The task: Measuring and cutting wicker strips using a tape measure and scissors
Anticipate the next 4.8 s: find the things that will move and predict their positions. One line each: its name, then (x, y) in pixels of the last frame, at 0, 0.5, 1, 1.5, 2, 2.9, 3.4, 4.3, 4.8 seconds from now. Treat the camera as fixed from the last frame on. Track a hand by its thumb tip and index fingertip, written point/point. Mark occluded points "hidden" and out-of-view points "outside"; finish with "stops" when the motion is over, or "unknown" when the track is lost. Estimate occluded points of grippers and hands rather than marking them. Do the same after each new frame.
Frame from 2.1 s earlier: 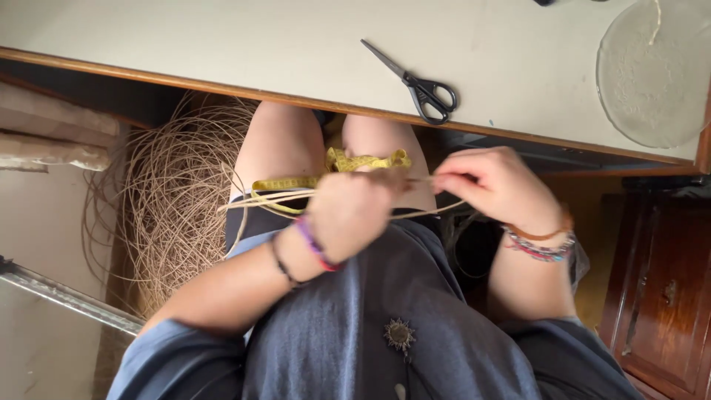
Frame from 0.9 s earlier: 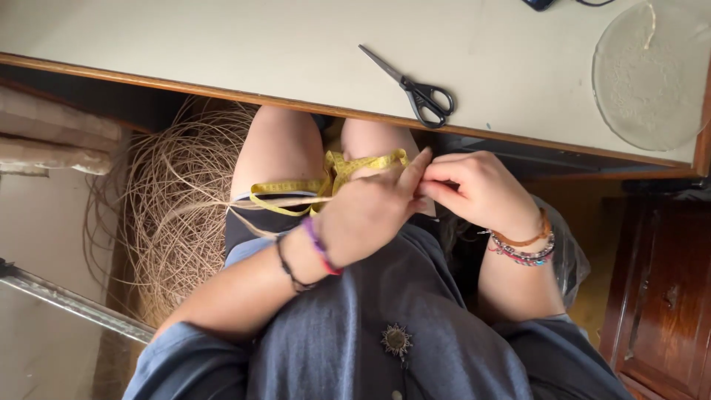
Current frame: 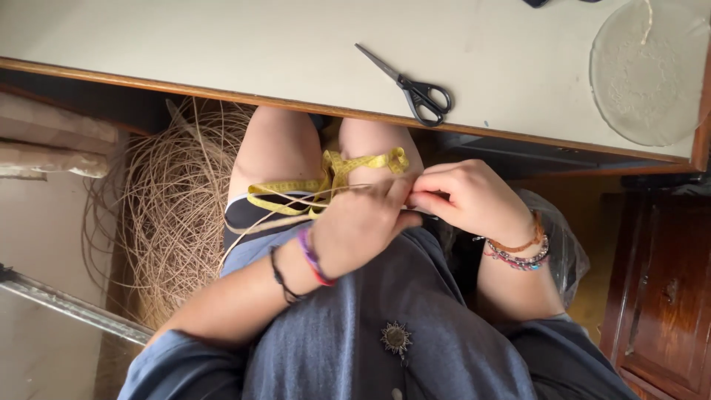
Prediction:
black-handled scissors: (409, 87) (409, 87) (409, 87) (409, 87) (409, 87) (409, 87) (404, 110) (393, 181) (410, 144)
bundle of wicker strips: (407, 197) (401, 181) (378, 158) (389, 173) (397, 192) (379, 175) (355, 160) (367, 174) (357, 154)
left hand: (423, 221)/(405, 187) (339, 188)/(333, 171) (289, 163)/(281, 165) (339, 175)/(337, 183) (394, 201)/(387, 192) (377, 182)/(373, 184) (348, 168)/(349, 183) (365, 181)/(370, 200) (357, 164)/(368, 178)
right hand: (414, 197)/(413, 202) (431, 183)/(428, 186) (479, 163)/(470, 173) (434, 176)/(427, 179) (402, 190)/(401, 196) (402, 149)/(393, 142) (425, 134)/(419, 102) (386, 216)/(389, 201) (401, 187)/(405, 150)

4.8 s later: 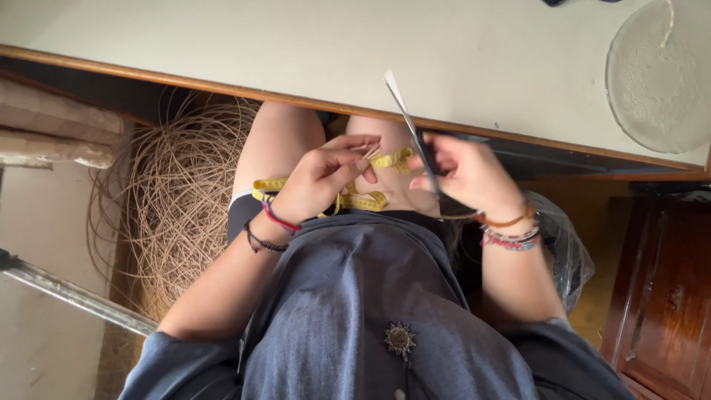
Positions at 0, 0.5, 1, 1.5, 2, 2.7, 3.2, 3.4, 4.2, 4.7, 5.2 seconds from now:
black-handled scissors: (420, 144) (415, 94) stops
bundle of wicker strips: (366, 153) (378, 158) (362, 122) (377, 130) (387, 133) (357, 161) (408, 199) (404, 168) (402, 166) (422, 186) (398, 192)
left hand: (365, 164)/(376, 178) (378, 165)/(392, 178) (363, 131)/(385, 127) (379, 137)/(397, 128) (389, 140)/(399, 138) (299, 110)/(315, 130) (411, 202)/(397, 175) (315, 151)/(338, 164) (289, 166)/(309, 169) (395, 188)/(393, 191) (382, 206)/(381, 152)
right hand: (409, 187)/(413, 150) (432, 113)/(433, 94) (397, 156)/(389, 151) (383, 156)/(372, 164) (380, 153)/(370, 167) (432, 186)/(436, 207) (416, 200)/(424, 210) (479, 184)/(491, 196) (505, 180)/(512, 198) (454, 191)/(448, 188) (437, 199)/(439, 198)

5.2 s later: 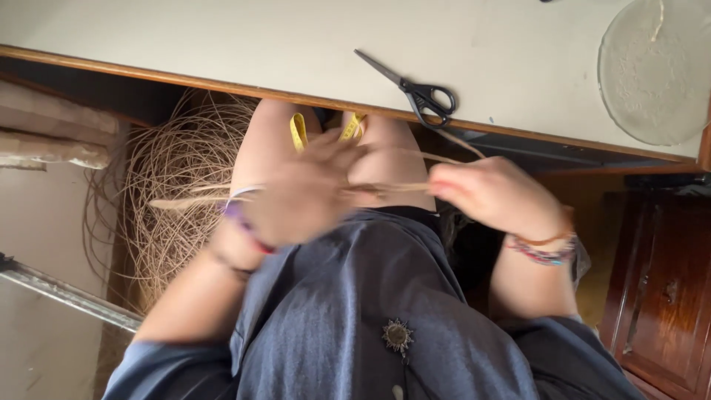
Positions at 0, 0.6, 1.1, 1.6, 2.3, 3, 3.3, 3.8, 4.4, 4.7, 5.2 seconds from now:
bundle of wicker strips: (394, 187) (390, 171) (394, 157) (408, 185) (408, 189) (388, 182) (385, 166) (390, 187) (379, 179) (390, 185) (388, 175)
left hand: (378, 199)/(376, 147) (325, 184)/(316, 175) (305, 160)/(320, 159) (413, 190)/(398, 181) (425, 201)/(407, 178) (387, 198)/(368, 153) (331, 174)/(317, 185) (396, 197)/(389, 167) (356, 205)/(348, 147) (379, 191)/(371, 190) (387, 177)/(382, 182)
right hand: (432, 192)/(435, 192) (463, 177)/(454, 176) (475, 165)/(465, 155) (417, 185)/(415, 183) (415, 185)/(412, 186) (406, 181)/(407, 182) (443, 167)/(436, 165) (391, 184)/(397, 193) (404, 178)/(405, 183) (402, 181)/(402, 184) (409, 150)/(403, 140)

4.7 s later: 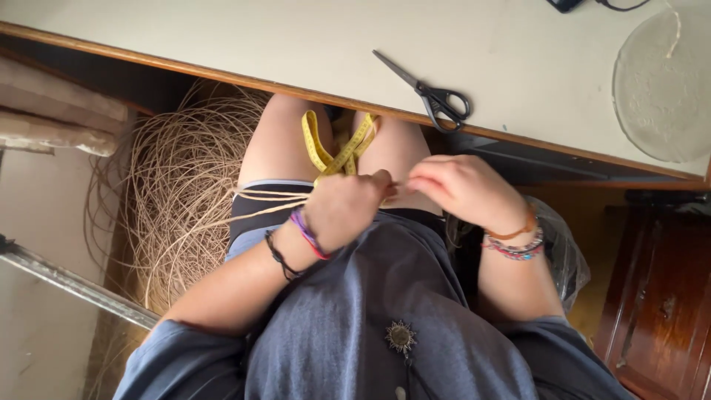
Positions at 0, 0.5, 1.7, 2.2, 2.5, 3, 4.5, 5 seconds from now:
black-handled scissors: (428, 93) (428, 93) (408, 170) (418, 172) (428, 128) (421, 91) stops
bundle of wicker strips: (399, 184) (398, 174) (373, 157) (387, 166) (373, 144) (378, 146) (360, 116) (378, 123)
left hand: (387, 190)/(379, 189) (397, 177)/(392, 182) (362, 164)/(365, 173) (383, 173)/(381, 197) (364, 155)/(368, 174) (369, 157)/(373, 178) (361, 127)/(380, 135) (376, 132)/(394, 133)
right hand: (412, 181)/(412, 185) (421, 150)/(415, 140) (407, 195)/(395, 188) (423, 199)/(416, 202) (426, 172)/(432, 126) (440, 114)/(439, 90) (404, 146)/(398, 120) (386, 144)/(406, 145)

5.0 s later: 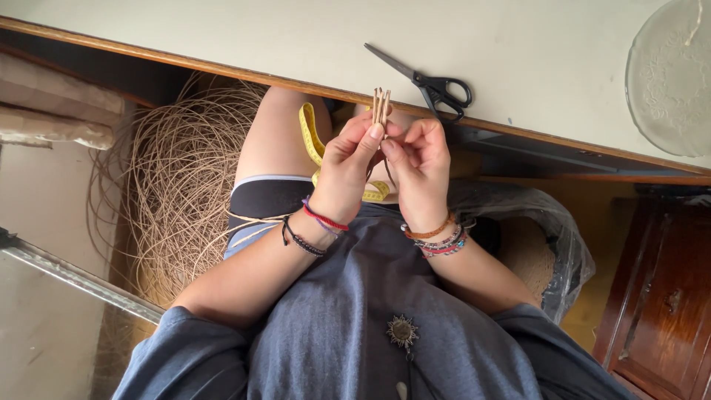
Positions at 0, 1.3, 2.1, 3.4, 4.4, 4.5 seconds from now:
bundle of wicker strips: (379, 117) (373, 151) (417, 170) (432, 192) stops
left hand: (377, 126)/(396, 128) (284, 95)/(305, 136) (352, 171)/(352, 173) (443, 202)/(433, 158) (396, 192)/(403, 191) (373, 188)/(358, 188)
right hand: (387, 139)/(408, 140) (474, 170)/(467, 188) (488, 191)/(501, 205) (442, 191)/(428, 183) (461, 187)/(467, 193) (489, 192)/(504, 200)

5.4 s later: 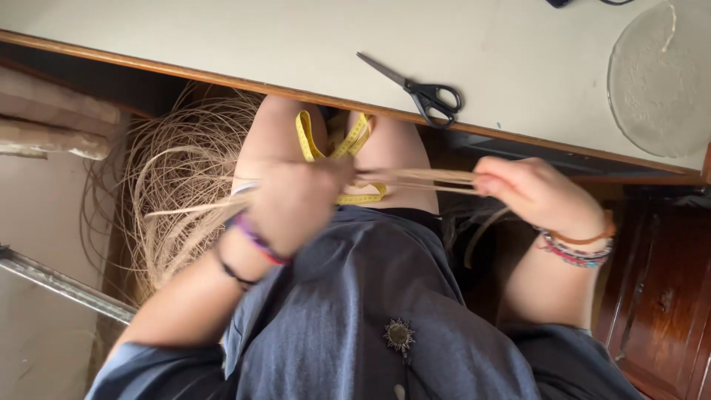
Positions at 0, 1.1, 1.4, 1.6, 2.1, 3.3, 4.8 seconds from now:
black-handled scissors: (416, 89) (416, 89) (416, 89) (416, 89) (416, 89) (416, 89) (405, 180)
bundle of wicker strips: (413, 177) (383, 185) (392, 180) (369, 165) (397, 186) (386, 189) (378, 166)
left hand: (336, 164)/(336, 176) (361, 220)/(347, 162) (353, 181)/(355, 181) (272, 169)/(267, 171) (392, 195)/(386, 192) (380, 208)/(365, 188) (372, 173)/(376, 188)
right hand: (479, 183)/(483, 192) (430, 192)/(437, 194) (434, 185)/(415, 174) (471, 177)/(458, 168) (404, 191)/(398, 188) (406, 187)/(409, 190) (405, 218)/(399, 198)

